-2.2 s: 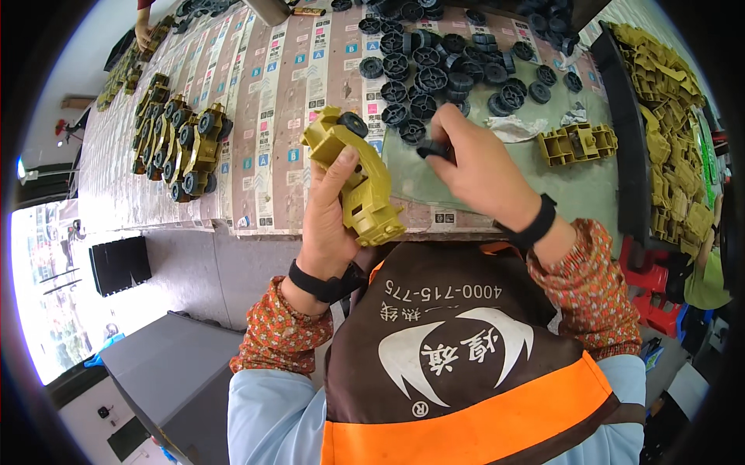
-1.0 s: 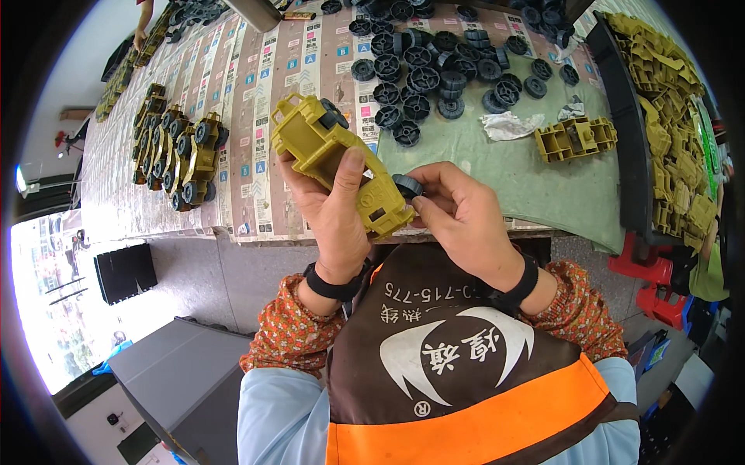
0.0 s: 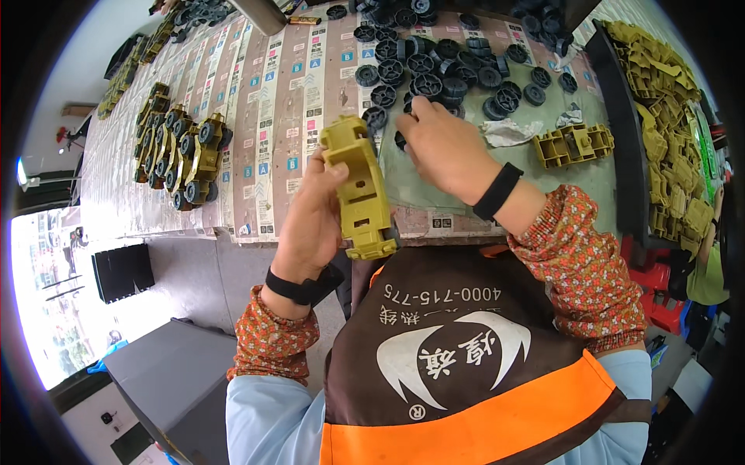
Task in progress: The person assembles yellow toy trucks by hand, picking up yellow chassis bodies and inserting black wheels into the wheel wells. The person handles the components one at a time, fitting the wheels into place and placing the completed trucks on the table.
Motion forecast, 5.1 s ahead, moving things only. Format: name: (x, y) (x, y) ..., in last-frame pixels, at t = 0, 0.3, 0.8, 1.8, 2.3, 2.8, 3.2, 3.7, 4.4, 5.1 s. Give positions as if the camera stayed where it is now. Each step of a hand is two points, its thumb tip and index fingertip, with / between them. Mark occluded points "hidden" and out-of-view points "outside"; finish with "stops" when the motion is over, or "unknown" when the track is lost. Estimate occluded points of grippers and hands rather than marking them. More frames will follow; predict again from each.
yellow toy truck chassis: (359, 188) (376, 213) (396, 138) (357, 158) (355, 164) (355, 165) (349, 163) (353, 180) (378, 187) (380, 193)
black toy wheel: (393, 224) (373, 179) (338, 103) hidden hidden hidden hidden hidden hidden hidden
black toy wheel: (404, 139) (426, 114) (442, 144) (416, 178) (414, 177) (407, 191) (399, 189) (393, 214) hidden hidden
black toy wheel: (418, 112) (418, 112) (418, 112) (418, 112) (418, 112) (418, 112) (418, 112) (419, 119) (406, 130) (396, 149)
left hand: (344, 170)/(352, 142) (373, 213)/(369, 165) (310, 156)/(349, 124) (384, 155)/(353, 130) (383, 159)/(346, 132) (394, 168)/(346, 140) (376, 158)/(346, 129) (336, 153)/(356, 143) (393, 174)/(362, 145) (399, 179)/(361, 142)
right hand: (419, 143)/(407, 124) (423, 130)/(424, 110) (445, 147)/(448, 125) (421, 189)/(416, 169) (420, 192)/(412, 170) (424, 229)/(411, 179) (431, 180)/(418, 163) (423, 125)/(428, 109) (407, 139)/(404, 122) (415, 183)/(401, 140)

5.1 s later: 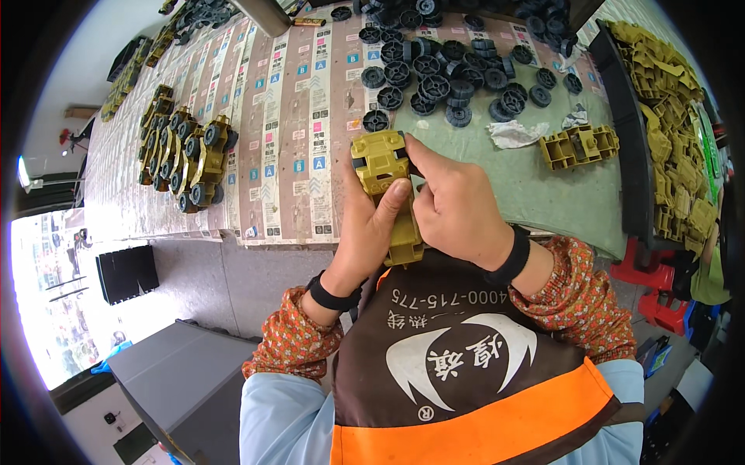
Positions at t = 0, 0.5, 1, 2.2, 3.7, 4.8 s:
yellow toy truck chassis: (388, 195) (392, 216) (210, 163) (209, 172) stops
yellow toy truck chassis: (579, 146) (579, 146) (579, 146) (567, 149) (405, 179) (417, 209)
black toy wheel: (403, 151) (409, 173) hidden hidden hidden hidden
black toy wheel: hidden hidden hidden hidden (518, 112) (446, 156)
left hand: (405, 182)/(367, 144) (409, 199)/(367, 161) (226, 175)/(214, 140) (280, 158)/(286, 128) (391, 170)/(410, 152) (393, 171)/(417, 162)
right hand: (422, 185)/(408, 143) (428, 195)/(399, 165) (461, 175)/(444, 160) (576, 149)/(588, 130) (513, 123)/(519, 98) (453, 172)/(440, 133)

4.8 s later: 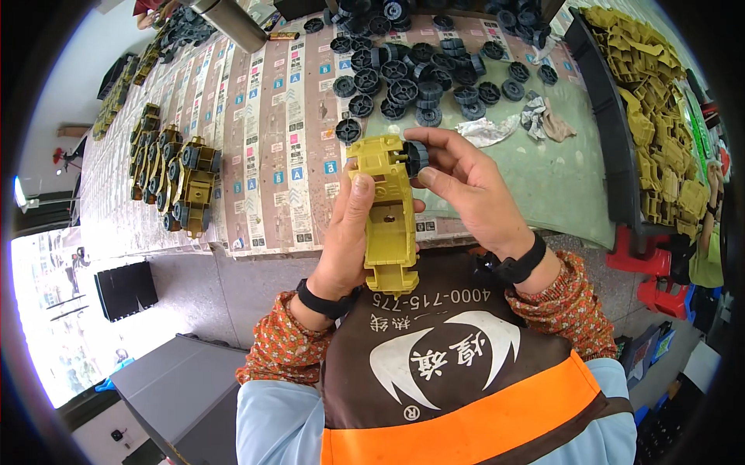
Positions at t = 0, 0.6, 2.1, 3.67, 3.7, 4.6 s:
yellow toy truck chassis: (388, 212) (399, 218) (328, 181) (339, 272) (338, 273) (305, 211)
black toy wheel: (414, 158) (417, 171) (337, 121) hidden hidden hidden
left hand: (361, 176)/(389, 166) (387, 186)/(391, 160) (291, 154)/(341, 143) (354, 232)/(367, 204) (354, 234)/(371, 207) (297, 188)/(311, 167)
right hand: (422, 174)/(407, 136) (432, 235)/(418, 141) (390, 225)/(372, 188) (385, 231)/(345, 185) (388, 235)/(352, 189) (415, 96)/(405, 82)

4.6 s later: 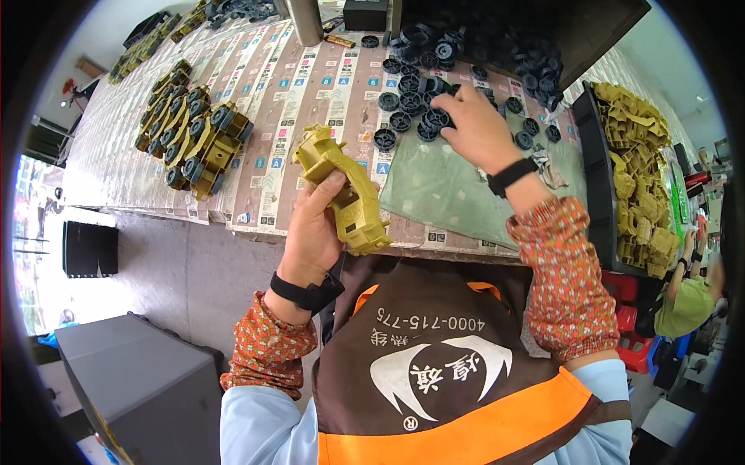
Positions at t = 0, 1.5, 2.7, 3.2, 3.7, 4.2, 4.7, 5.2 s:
yellow toy truck chassis: (343, 192) (395, 200) (340, 158) (342, 151) (343, 161) (247, 152) (238, 164) (199, 141)
black toy wheel: hidden (367, 181) hidden (293, 134) (310, 160) hidden hidden hidden
black toy wheel: (439, 117) (416, 175) (334, 121) (334, 113) hidden hidden hidden hidden
black toy wheel: hidden hidden (415, 159) (389, 182) hidden hidden hidden hidden
left hand: (334, 174)/(346, 161) (369, 176)/(392, 181) (334, 144)/(343, 135) (351, 141)/(334, 130) (380, 169)/(338, 137) (268, 166)/(270, 121) (251, 180)/(269, 144) (220, 154)/(236, 126)
right hand: (445, 127)/(441, 113) (421, 191)/(416, 157) (416, 165)/(422, 152) (399, 199)/(393, 173) (407, 241)/(384, 201) (435, 197)/(422, 179) (445, 223)/(434, 209) (463, 233)/(454, 218)

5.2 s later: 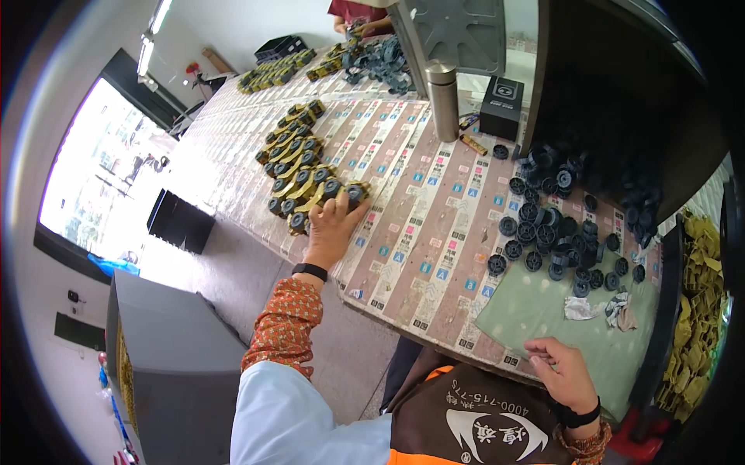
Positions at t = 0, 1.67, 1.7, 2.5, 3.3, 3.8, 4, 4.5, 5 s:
yellow toy truck chassis: (329, 206) (308, 188) stops
bunch of yellow truck chassis: hidden hidden hidden hidden hidden (616, 275) (540, 260) (465, 248) (465, 248)
yellow toy truck chassis: hidden hidden hidden hidden hidden hidden hidden (557, 249) (494, 293)
left hand: (345, 221)/(365, 201) (673, 371)/(688, 349) (682, 370)/(695, 346) unknown

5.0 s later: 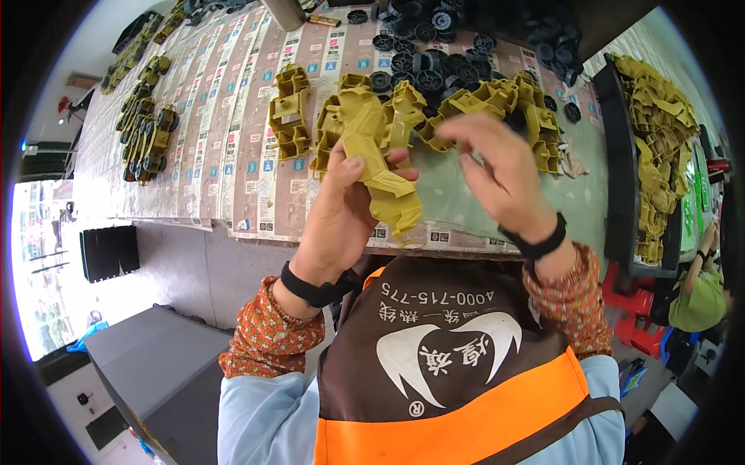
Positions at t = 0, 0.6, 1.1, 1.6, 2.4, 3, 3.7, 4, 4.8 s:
yellow toy truck chassis: (378, 163) (390, 170) (411, 177) (388, 177) (405, 204) (411, 207) (423, 219) (405, 191) (391, 159)
small cluster of yellow truck chassis: (512, 114) (564, 124) (571, 119) stops
black toy wheel: hidden (459, 114) (469, 114) (443, 129) (452, 160) (452, 165) (452, 167) (427, 127) (402, 95)
black toy wheel: hidden hidden hidden hidden hidden hidden (503, 121) (501, 128) (441, 196)
left hand: (354, 154)/(377, 133) (376, 169)/(413, 136) (407, 173)/(424, 156) (370, 157)/(400, 146) (432, 195)/(396, 142) (434, 206)/(397, 142) (438, 201)/(412, 159) (404, 165)/(402, 144) (404, 141)/(359, 109)
right hand: (454, 172)/(433, 128) (572, 145)/(557, 128) (483, 135)/(479, 119) (441, 154)/(446, 120) (449, 183)/(448, 143) (450, 193)/(450, 151) (493, 167)/(479, 135) (508, 128)/(501, 112) (451, 199)/(433, 175)

